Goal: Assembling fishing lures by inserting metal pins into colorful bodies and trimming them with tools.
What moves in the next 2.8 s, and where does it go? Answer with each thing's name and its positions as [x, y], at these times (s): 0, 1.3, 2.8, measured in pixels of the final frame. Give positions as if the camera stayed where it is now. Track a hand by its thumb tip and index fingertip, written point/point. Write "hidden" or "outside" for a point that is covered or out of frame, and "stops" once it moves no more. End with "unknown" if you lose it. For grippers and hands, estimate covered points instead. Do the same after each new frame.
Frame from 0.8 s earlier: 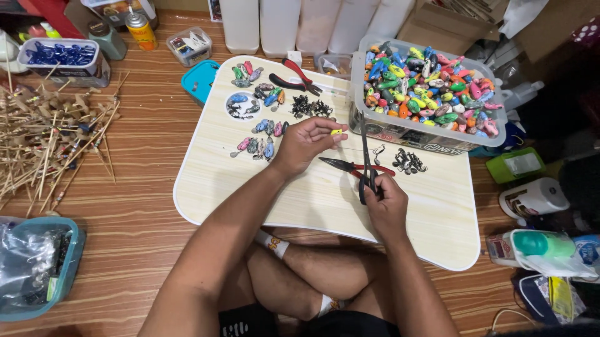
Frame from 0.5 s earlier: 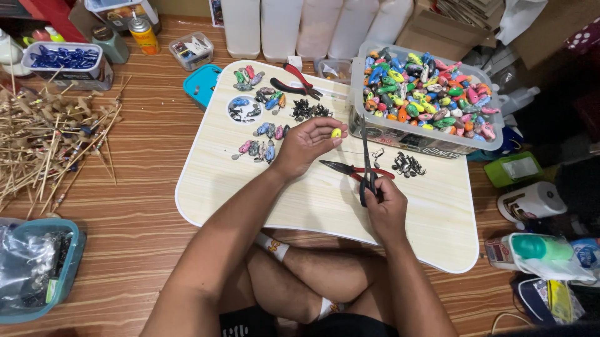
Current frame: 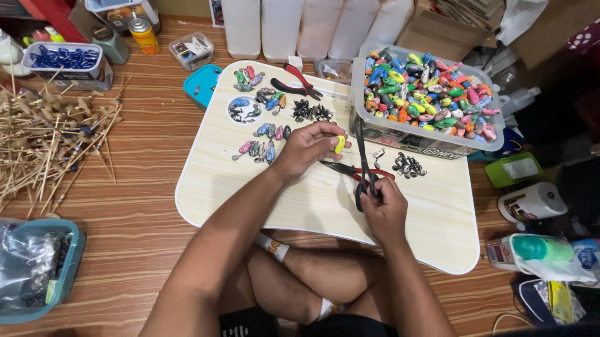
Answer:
black scissors: [365, 169] [353, 171] [366, 172]
right hand: [358, 191]/[370, 196] [348, 198]/[367, 198] [363, 195]/[374, 202]

